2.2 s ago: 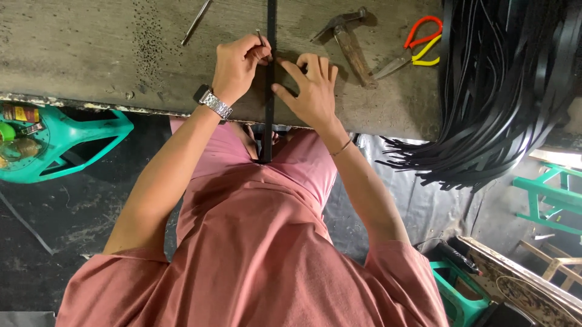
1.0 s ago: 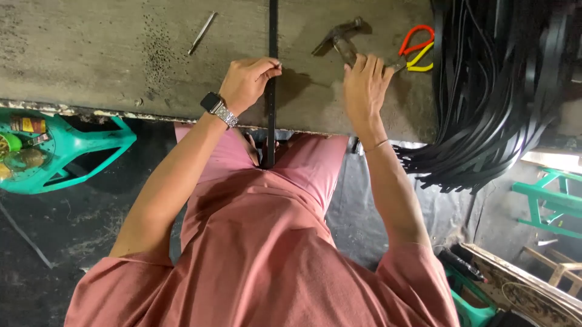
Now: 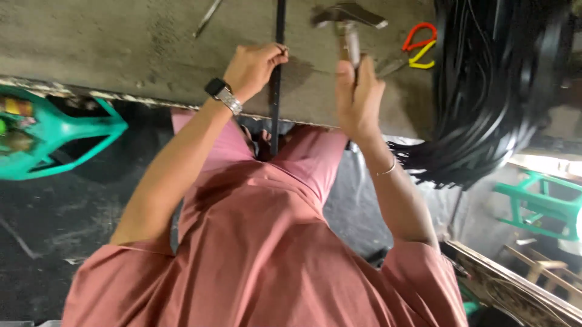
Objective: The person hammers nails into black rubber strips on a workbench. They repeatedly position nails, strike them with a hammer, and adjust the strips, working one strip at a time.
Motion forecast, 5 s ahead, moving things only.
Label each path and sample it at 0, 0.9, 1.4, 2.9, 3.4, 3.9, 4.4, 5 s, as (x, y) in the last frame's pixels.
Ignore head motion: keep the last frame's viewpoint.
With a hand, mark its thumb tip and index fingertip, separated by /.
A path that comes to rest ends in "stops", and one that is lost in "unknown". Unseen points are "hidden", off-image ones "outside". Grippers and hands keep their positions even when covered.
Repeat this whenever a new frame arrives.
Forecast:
hammer with wooden handle: (350, 44) (359, 34) (359, 34) (339, 50) (318, 54) (349, 28) stops
thin dark metal punch: (284, 51) (261, 4) (274, 22) (286, 39) (285, 41) (287, 37) outside (274, 8)
long black rubber strip: (277, 66) (281, 43) (281, 45) (279, 56) (281, 57) (280, 57) (279, 41) (281, 37)
left hand: (288, 55)/(286, 55) (267, 6)/(268, 13) (280, 26)/(279, 31) (286, 42)/(285, 44) (286, 43)/(287, 42) (288, 44)/(287, 42) outside/(268, 3) (280, 12)/(280, 19)
right hand: (345, 62)/(354, 80) (279, 65)/(282, 44) (279, 67)/(289, 50) (330, 71)/(337, 76) (321, 73)/(329, 70) (342, 46)/(357, 36) (281, 52)/(287, 41) (280, 53)/(288, 35)

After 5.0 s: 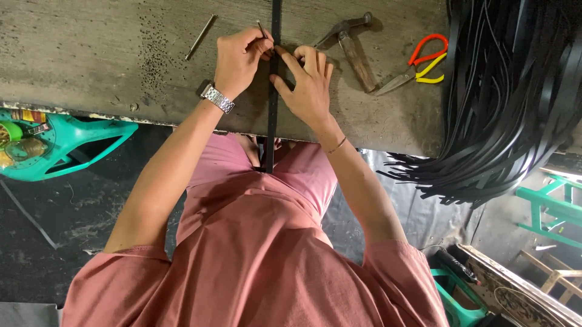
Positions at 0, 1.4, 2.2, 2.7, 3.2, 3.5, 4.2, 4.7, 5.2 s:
hammer with wooden handle: (351, 49) (309, 61) (354, 45) (341, 43) (341, 43) (341, 43) (341, 43) (344, 40) (298, 90)
thin dark metal punch: (265, 34) (280, 51) (279, 46) (264, 35) (256, 43) (261, 66) (265, 66) (274, 74) (275, 78)
long black rubber strip: (275, 60) (275, 68) (273, 65) (272, 56) (272, 68) (272, 80) (272, 84) (272, 89) (270, 92)
left hand: (271, 38)/(272, 44) (280, 52)/(273, 57) (279, 53)/(279, 56) (257, 37)/(263, 43) (258, 43)/(263, 50) (270, 72)/(271, 72) (270, 73)/(271, 75) (275, 82)/(277, 83) (278, 80)/(277, 81)
right hand: (274, 76)/(282, 58) (305, 81)/(319, 87) (347, 62)/(363, 60) (276, 67)/(286, 61) (272, 92)/(276, 74) (271, 107)/(279, 80) (270, 108)/(279, 82) (346, 58)/(356, 56) (305, 114)/(318, 119)

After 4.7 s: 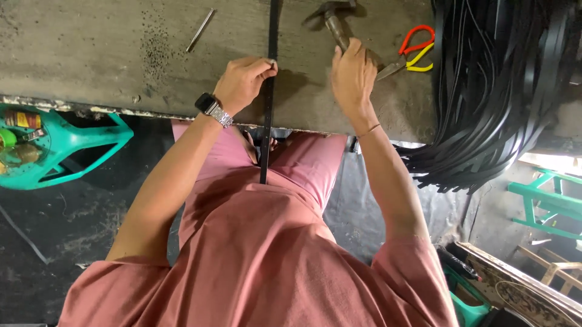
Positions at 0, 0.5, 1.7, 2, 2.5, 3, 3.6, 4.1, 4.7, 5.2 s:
hammer with wooden handle: (337, 32) (297, 74) (334, 46) (334, 46) (334, 46) (334, 46) (334, 46) (334, 46) (346, 37) (320, 57)
thin dark metal punch: (273, 64) (273, 68) (274, 64) (252, 35) (261, 45) (263, 46) (263, 43) (268, 48) (274, 54) (272, 51)
long black rubber strip: (271, 78) (269, 82) (271, 74) (272, 64) (272, 65) (272, 65) (272, 65) (272, 65) (269, 70) (270, 72)
left hand: (274, 71)/(275, 72) (276, 71)/(275, 72) (273, 67)/(274, 70) (258, 33)/(259, 42) (267, 49)/(270, 53) (266, 52)/(271, 54) (266, 50)/(271, 53) (270, 57)/(273, 56) (274, 59)/(276, 62) (260, 59)/(272, 66)
right hand: (340, 49)/(349, 47) (305, 96)/(317, 103) (269, 82)/(281, 77) (270, 81)/(275, 62) (269, 84)/(281, 66) (269, 83)/(281, 67) (269, 83)/(281, 65) (273, 78)/(287, 49) (335, 53)/(342, 56) (313, 75)/(323, 82)

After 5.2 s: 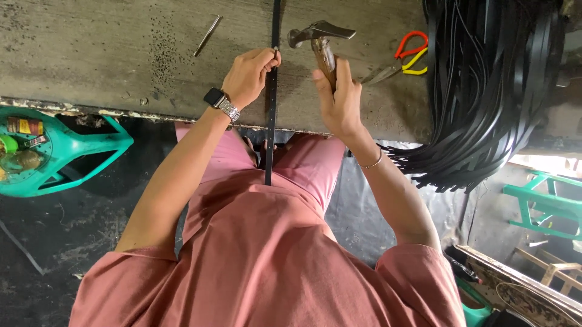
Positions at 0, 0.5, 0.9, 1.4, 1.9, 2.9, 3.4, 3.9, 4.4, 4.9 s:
hammer with wooden handle: (324, 55) (309, 58) (303, 61) (307, 63) (344, 46) (338, 51) (338, 51) (337, 50) (311, 53) (316, 50)
thin dark metal punch: (276, 53) (276, 56) (277, 60) (278, 60) (279, 57) (267, 34) (269, 37) (278, 43) (281, 48) (280, 49)
long black rubber strip: (274, 73) (273, 73) (274, 76) (276, 75) (275, 75) (276, 58) (276, 60) (276, 62) stops
left hand: (263, 60)/(275, 67) (277, 61)/(278, 64) (276, 61)/(276, 65) (274, 60)/(279, 60) (278, 62)/(279, 63) (272, 35)/(276, 40) (272, 42)/(277, 43) (277, 49)/(280, 50) (281, 50)/(274, 58) (274, 48)/(278, 52)
right hand: (317, 73)/(326, 80) (305, 75)/(313, 72) (301, 77)/(310, 76) (302, 85)/(314, 89) (334, 61)/(351, 49) (277, 72)/(285, 57) (277, 73)/(282, 52) (334, 61)/(346, 59) (305, 69)/(314, 73) (316, 63)/(330, 74)

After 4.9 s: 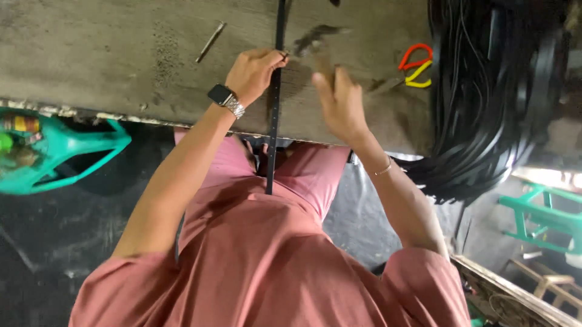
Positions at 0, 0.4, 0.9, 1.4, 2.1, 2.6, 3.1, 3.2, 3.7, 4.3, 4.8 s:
hammer with wooden handle: (322, 60) (348, 50) (353, 54) stops
thin dark metal punch: (285, 56) (286, 51) (254, 20) (237, 45) (243, 59) stops
long black rubber strip: (276, 73) (279, 71) (278, 61) (331, 61) (327, 68) (305, 69) (301, 69) (300, 67) stops
left hand: (279, 56)/(282, 60) (284, 56)/(284, 59) (250, 8)/(253, 23) (244, 51)/(244, 62) (280, 73)/(283, 70) (303, 71)/(305, 75) (302, 68)/(292, 86) (300, 65)/(287, 86) (295, 63)/(287, 80) (292, 62)/(291, 86) (297, 72)/(290, 86)
right hand: (321, 73)/(334, 84) (329, 62)/(341, 49) (273, 76)/(290, 60) (334, 69)/(334, 59) (330, 75)/(329, 67) (304, 94)/(313, 75) (300, 97)/(306, 81) (301, 96)/(307, 81) (307, 90)/(301, 93) (306, 91)/(301, 95) (304, 84)/(300, 86)

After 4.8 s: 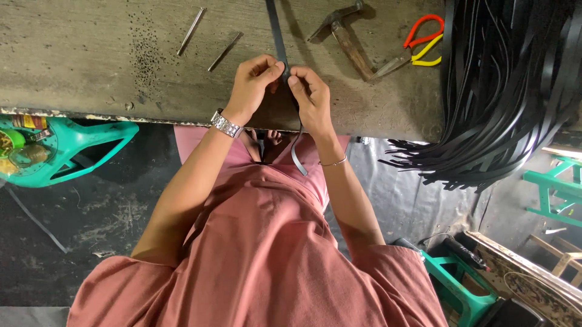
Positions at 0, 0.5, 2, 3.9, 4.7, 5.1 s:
long black rubber strip: (283, 57) (287, 57) (267, 50) outside outside outside
left hand: (283, 64)/(277, 80) (280, 71)/(283, 70) (252, 43)/(250, 40) outside outside (264, 14)/(270, 14)
right hand: (292, 77)/(288, 78) (287, 77)/(283, 77) (320, 102)/(315, 98) (428, 21)/(424, 12) outside (334, 3)/outside

